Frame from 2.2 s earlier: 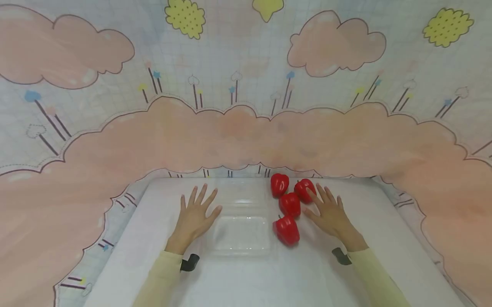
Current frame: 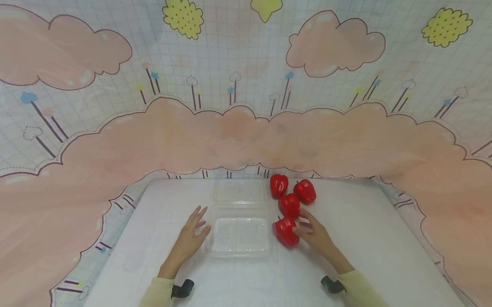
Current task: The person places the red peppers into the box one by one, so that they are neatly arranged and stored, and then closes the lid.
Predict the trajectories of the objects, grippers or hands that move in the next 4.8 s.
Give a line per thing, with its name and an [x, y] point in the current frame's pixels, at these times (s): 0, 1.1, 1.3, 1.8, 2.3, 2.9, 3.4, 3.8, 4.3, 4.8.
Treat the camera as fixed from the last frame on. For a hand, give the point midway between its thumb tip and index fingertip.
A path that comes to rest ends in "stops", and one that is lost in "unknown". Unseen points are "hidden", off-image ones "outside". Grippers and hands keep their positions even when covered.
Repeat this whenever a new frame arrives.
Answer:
red bell pepper: [287, 231] [287, 231] [287, 231] [288, 230] [289, 221] [281, 220] [271, 217] [265, 219] [255, 222] [247, 225]
left hand: [204, 217] [205, 227] stops
right hand: [291, 219] [282, 225] [282, 225] [283, 224] [286, 216] [277, 215] [268, 213] [260, 216] [252, 220] [243, 221]

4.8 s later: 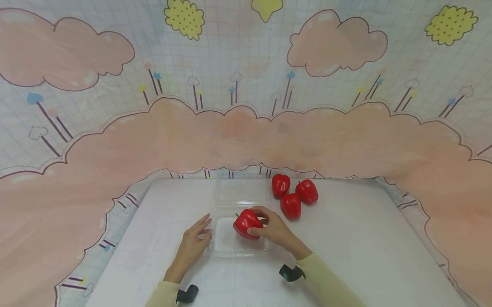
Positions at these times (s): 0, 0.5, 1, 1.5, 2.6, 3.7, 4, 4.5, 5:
red bell pepper: [248, 224] [242, 223] [234, 221] [231, 221] stops
right hand: [244, 221] [236, 219] [229, 216] [225, 217] [225, 220] [230, 213] [234, 211] [244, 210] [260, 209]

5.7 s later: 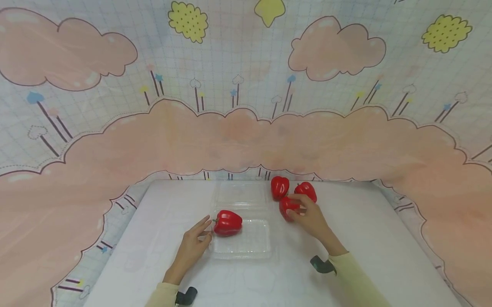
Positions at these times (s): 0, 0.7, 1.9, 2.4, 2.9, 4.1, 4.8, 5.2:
red bell pepper: [305, 193] [305, 193] [305, 193] [305, 194] [306, 194] [312, 184] [307, 183] [299, 186]
right hand: [283, 205] [301, 197] [307, 194] [304, 195] [304, 194] [311, 185] [306, 184] [298, 187]

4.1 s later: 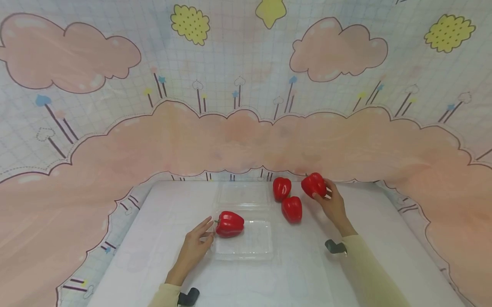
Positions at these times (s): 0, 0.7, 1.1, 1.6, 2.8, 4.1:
red bell pepper: [314, 185] [308, 184] [301, 187] [291, 193] [267, 212] [259, 221]
right hand: [313, 186] [308, 185] [300, 188] [290, 194] [266, 214] [256, 222]

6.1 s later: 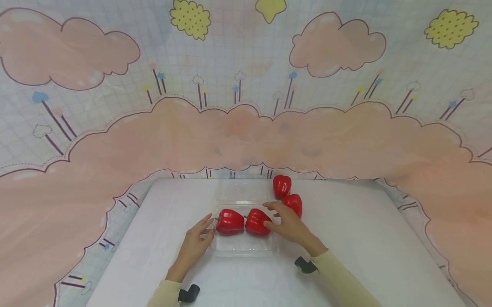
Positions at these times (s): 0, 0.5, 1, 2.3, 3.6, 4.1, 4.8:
right hand: [259, 216] [268, 208] [278, 202] [295, 197] [291, 198] stops

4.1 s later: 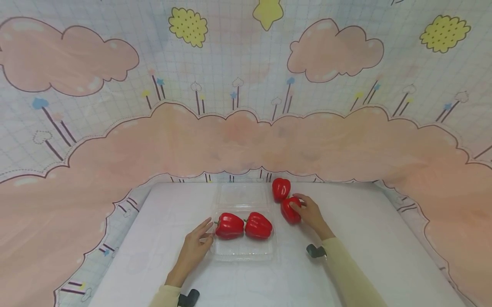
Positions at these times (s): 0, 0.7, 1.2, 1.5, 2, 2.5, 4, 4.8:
red bell pepper: [291, 210] [293, 213] [294, 215] [295, 214] [294, 212] [291, 211] [276, 216] [259, 224]
right hand: [288, 199] [289, 202] [290, 205] [289, 205] [288, 206] [284, 206] [271, 212] [258, 222]

